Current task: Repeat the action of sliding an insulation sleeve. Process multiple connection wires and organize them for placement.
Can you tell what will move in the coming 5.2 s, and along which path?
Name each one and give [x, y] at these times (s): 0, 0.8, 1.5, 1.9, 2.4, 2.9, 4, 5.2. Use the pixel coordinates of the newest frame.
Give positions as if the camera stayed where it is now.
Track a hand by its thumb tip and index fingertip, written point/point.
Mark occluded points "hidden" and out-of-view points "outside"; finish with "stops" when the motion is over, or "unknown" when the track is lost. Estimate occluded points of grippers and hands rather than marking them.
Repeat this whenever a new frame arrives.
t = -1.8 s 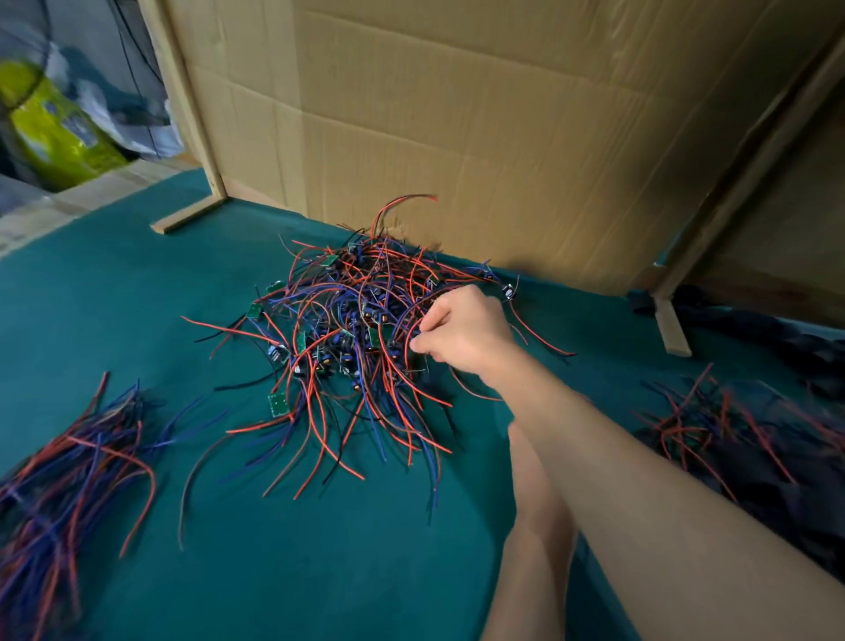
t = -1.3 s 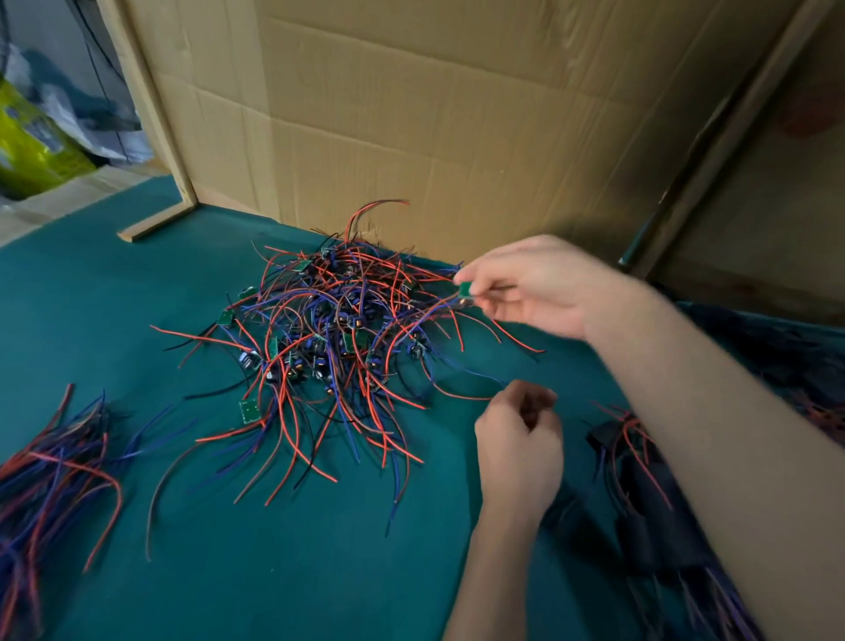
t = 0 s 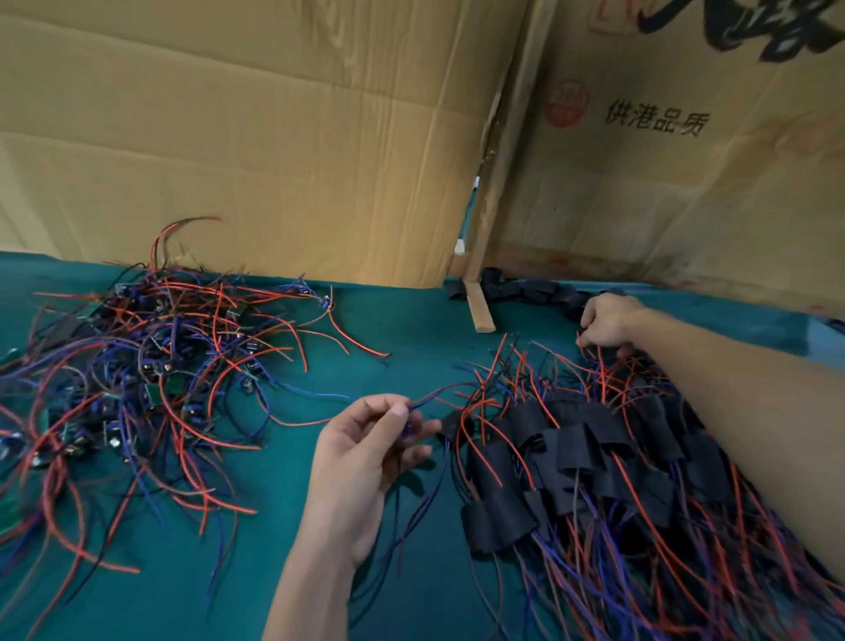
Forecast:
small circuit board with red, blue and black wires: [407, 428] [385, 434] [377, 437] [388, 442] [390, 442] [391, 445] [406, 398] [412, 402]
black insulation sleeve: hidden [417, 398] [461, 349] [474, 332] [482, 332] [469, 341] [431, 376] [424, 379]
left hand: [405, 412]/[409, 410] [384, 399]/[398, 383] [374, 398]/[390, 388] [389, 403]/[407, 394] [392, 404]/[412, 398] [393, 407]/[414, 401] [406, 410]/[408, 395] [408, 411]/[397, 401]
right hand: [577, 343]/[592, 336] [397, 430]/[400, 365] [463, 334]/[489, 341] [488, 322]/[507, 333] [496, 322]/[518, 332] [478, 335]/[505, 338] [433, 360]/[492, 333] [409, 367]/[429, 364]

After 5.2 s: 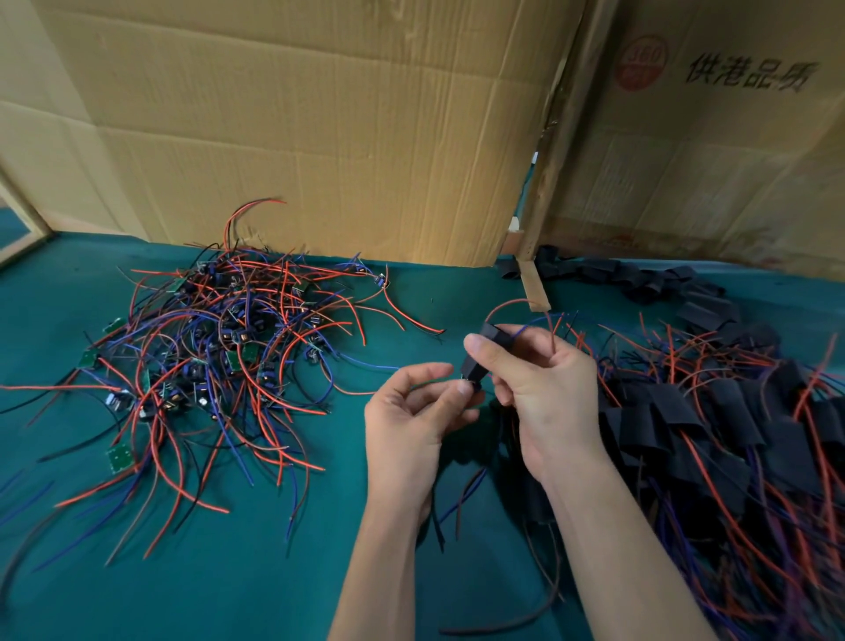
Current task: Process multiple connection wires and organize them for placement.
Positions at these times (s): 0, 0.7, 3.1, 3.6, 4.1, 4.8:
small circuit board with red, blue and black wires: hidden hidden hidden [428, 278] [452, 389] [464, 424]
left hand: [466, 384]/[455, 375] [471, 385]/[472, 366] unknown
right hand: [468, 342]/[488, 339] [474, 326]/[510, 338] [308, 361]/[319, 345] [419, 272]/[426, 282] [481, 357]/[488, 363] [692, 322]/[692, 303]

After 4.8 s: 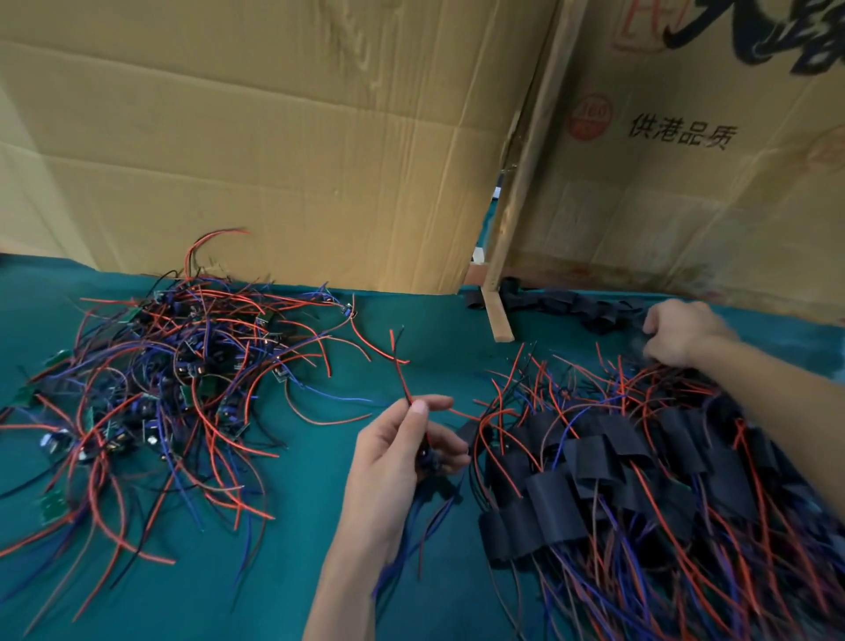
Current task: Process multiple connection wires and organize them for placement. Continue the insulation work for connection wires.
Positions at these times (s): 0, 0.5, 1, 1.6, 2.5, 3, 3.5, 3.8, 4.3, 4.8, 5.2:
small circuit board with red, blue and black wires: [426, 459] [412, 465] [420, 479] [442, 472] [425, 425] [430, 419] [461, 414] hidden hidden hidden hidden
black insulation sleeve: hidden [411, 382] [481, 350] [504, 335] [436, 402] [448, 395] [469, 394] [563, 321] hidden hidden hidden
small circuit board with red, blue and black wires: hidden hidden hidden hidden hidden hidden hidden hidden [286, 365] [372, 381] [396, 408]
left hand: [420, 405]/[455, 408] [412, 400]/[438, 387] [409, 401]/[437, 390] [451, 421]/[485, 414] [417, 442]/[418, 388] [420, 422]/[421, 416] [445, 409]/[446, 409] [404, 415]/[414, 411] [329, 434]/[319, 418] [355, 384]/[392, 386] [388, 402]/[420, 402]
right hand: [643, 351]/[643, 333] [400, 395]/[408, 378] [463, 340]/[480, 330] [503, 322]/[518, 328] [427, 406]/[436, 390] [438, 371]/[445, 370] [446, 358]/[451, 368] [574, 325]/[590, 318] [279, 376]/[297, 371] [370, 390]/[391, 387] [420, 427]/[409, 416]

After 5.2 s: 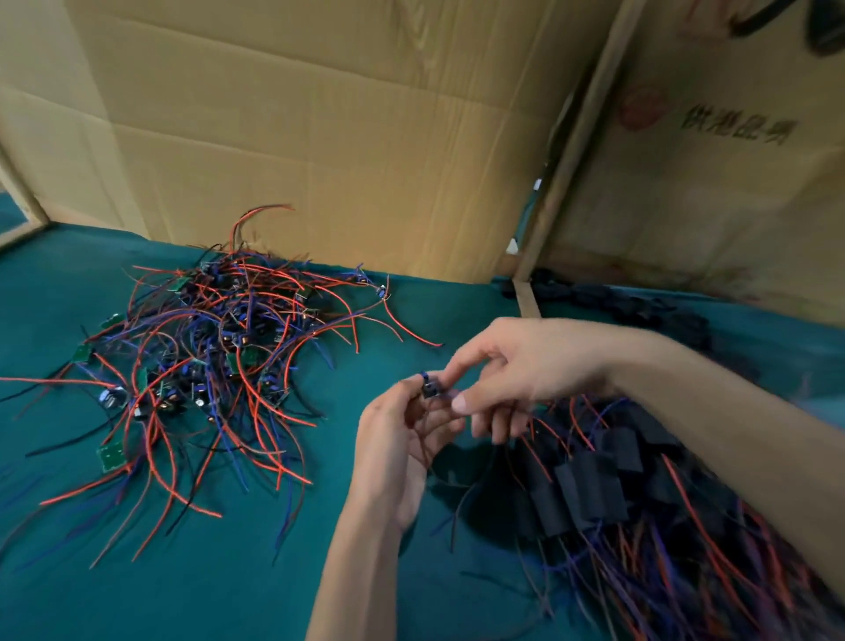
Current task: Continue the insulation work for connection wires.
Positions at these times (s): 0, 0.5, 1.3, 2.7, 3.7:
small circuit board with red, blue and black wires: [430, 387] [435, 386] [450, 391] [441, 391] hidden
black insulation sleeve: hidden [680, 330] [660, 270] [459, 364] hidden
left hand: [422, 382]/[456, 382] [428, 381]/[450, 378] [451, 394]/[453, 394] [454, 389]/[438, 380] [435, 401]/[441, 390]
right hand: [454, 406]/[443, 396] [671, 346]/[683, 321] [658, 281]/[673, 255] [452, 367]/[458, 344] [428, 316]/[424, 309]

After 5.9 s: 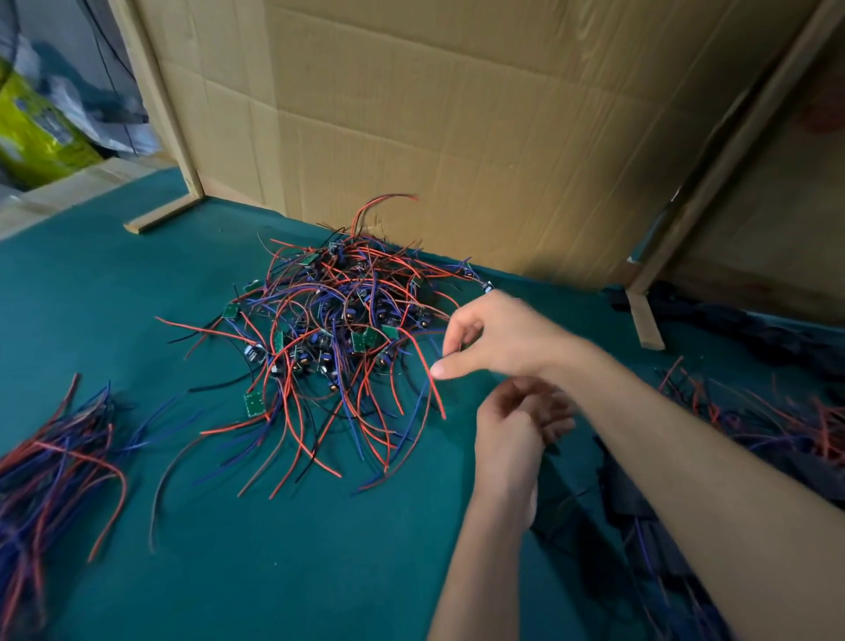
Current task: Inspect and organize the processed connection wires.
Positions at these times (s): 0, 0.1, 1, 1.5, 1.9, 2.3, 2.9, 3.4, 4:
small circuit board with red, blue and black wires: [389, 333] [415, 335] [489, 367] [537, 401] [575, 425] [577, 428] [548, 423] [545, 429] [560, 441]
black insulation sleeve: hidden hidden hidden hidden hidden hidden hidden [822, 354] [599, 344]
right hand: [430, 376]/[450, 361] [462, 355]/[484, 342] [472, 338]/[476, 353] [583, 239]/[585, 249] [837, 401]/outside outside/[844, 378] [798, 388]/[802, 368] [806, 382]/[819, 364] [578, 350]/[599, 338]

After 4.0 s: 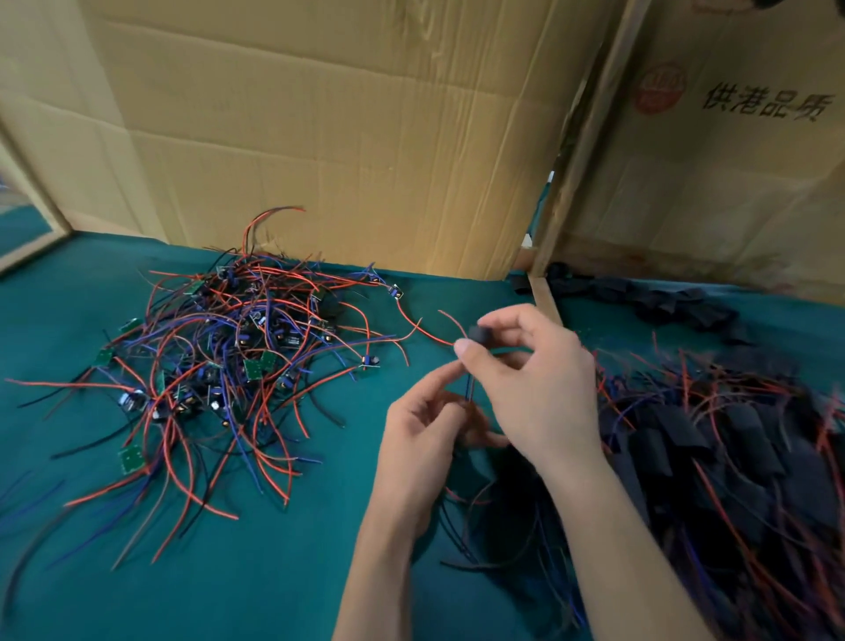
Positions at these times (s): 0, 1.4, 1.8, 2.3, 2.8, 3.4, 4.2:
small circuit board with red, blue and black wires: [462, 436] [467, 441] [472, 445] [467, 446] [468, 442] [472, 435] [409, 409]
black insulation sleeve: [479, 336] [507, 324] [500, 329] [474, 372] [464, 406] [433, 400] [397, 392]
left hand: [459, 415]/[483, 369] [466, 390]/[483, 402] [478, 398]/[495, 401] [462, 406]/[465, 393] [474, 421]/[492, 382] [484, 394]/[522, 384] [384, 377]/[414, 361]
right hand: [462, 345]/[478, 331] [501, 313]/[521, 330] [493, 325]/[525, 321] [462, 376]/[494, 333] [453, 369]/[453, 391] [516, 321]/[509, 345] [402, 420]/[423, 418]

